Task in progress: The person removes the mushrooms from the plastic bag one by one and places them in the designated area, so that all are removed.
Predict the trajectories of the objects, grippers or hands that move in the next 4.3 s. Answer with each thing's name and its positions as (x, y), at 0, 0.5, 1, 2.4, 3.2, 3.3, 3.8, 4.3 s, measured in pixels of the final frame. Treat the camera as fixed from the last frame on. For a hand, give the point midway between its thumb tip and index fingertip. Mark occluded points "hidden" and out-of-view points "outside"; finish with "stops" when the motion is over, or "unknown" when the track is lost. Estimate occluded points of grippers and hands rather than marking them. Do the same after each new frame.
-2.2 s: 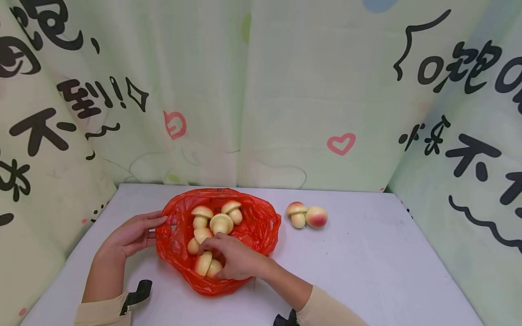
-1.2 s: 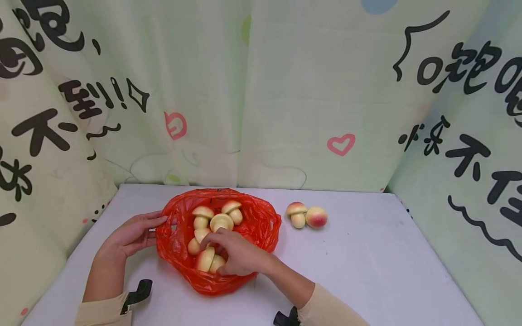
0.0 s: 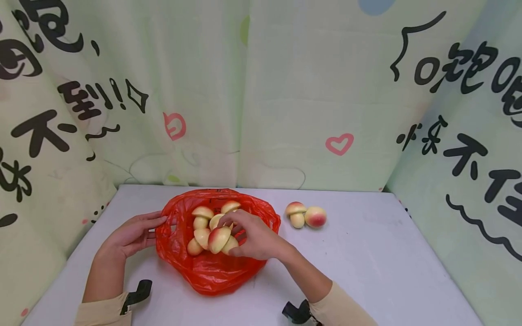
red-capped toy mushroom: (222, 241) (227, 237) (236, 232) (276, 217) (292, 216) (293, 216) (297, 219) (296, 225)
right hand: (231, 238) (237, 234) (246, 230) (284, 215) (299, 216) (301, 216) (304, 218) (303, 224)

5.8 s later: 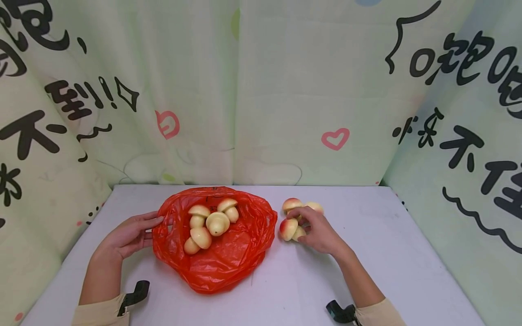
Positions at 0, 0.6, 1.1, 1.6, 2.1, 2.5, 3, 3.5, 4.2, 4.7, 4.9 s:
right hand: (298, 227) (300, 226) (299, 220) (293, 215) (284, 212) (274, 212) (262, 212) (249, 214) (232, 215) (225, 217) (224, 217)

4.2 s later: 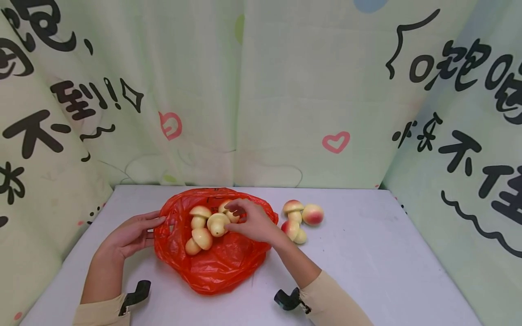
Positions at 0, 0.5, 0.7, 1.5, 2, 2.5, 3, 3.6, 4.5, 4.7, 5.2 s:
red-capped toy mushroom: (219, 225) (218, 224) (218, 225) (218, 224) (219, 227) (220, 228) (221, 229) (224, 230) (230, 225) (234, 223) (243, 218)
right hand: (233, 216) (227, 218) (225, 218) (222, 222) (223, 223) (225, 227) (227, 228) (230, 228) (238, 223) (242, 221) (251, 217)

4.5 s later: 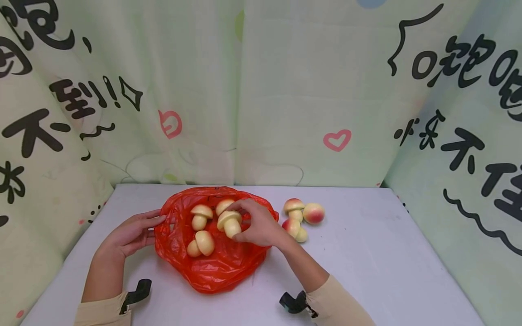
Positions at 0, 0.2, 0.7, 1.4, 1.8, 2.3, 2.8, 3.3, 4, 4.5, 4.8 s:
red-capped toy mushroom: (230, 224) (234, 221) (243, 217) (257, 212) (268, 210) (279, 209) (288, 209) (300, 210) (313, 218) (315, 223) (315, 227)
right hand: (238, 222) (243, 220) (252, 215) (265, 210) (276, 209) (287, 208) (296, 208) (309, 210) (321, 217) (323, 222) (323, 225)

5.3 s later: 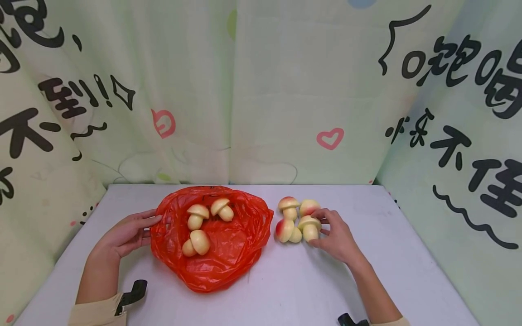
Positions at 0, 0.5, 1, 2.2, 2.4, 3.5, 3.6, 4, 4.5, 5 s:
right hand: (316, 227) (316, 227) (314, 226) (305, 215) (295, 213) (244, 214) (239, 215) (227, 219) (213, 227) (204, 235)

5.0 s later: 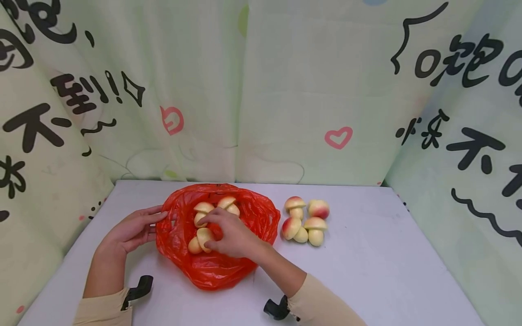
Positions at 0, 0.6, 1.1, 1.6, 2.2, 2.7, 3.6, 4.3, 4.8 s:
red-capped toy mushroom: (201, 241) (201, 242) (200, 244) (199, 245) (200, 245) (204, 243) (216, 239) (232, 234) (245, 235)
right hand: (210, 233) (208, 239) (208, 244) (208, 243) (211, 244) (213, 243) (224, 239) (241, 233) (254, 234)

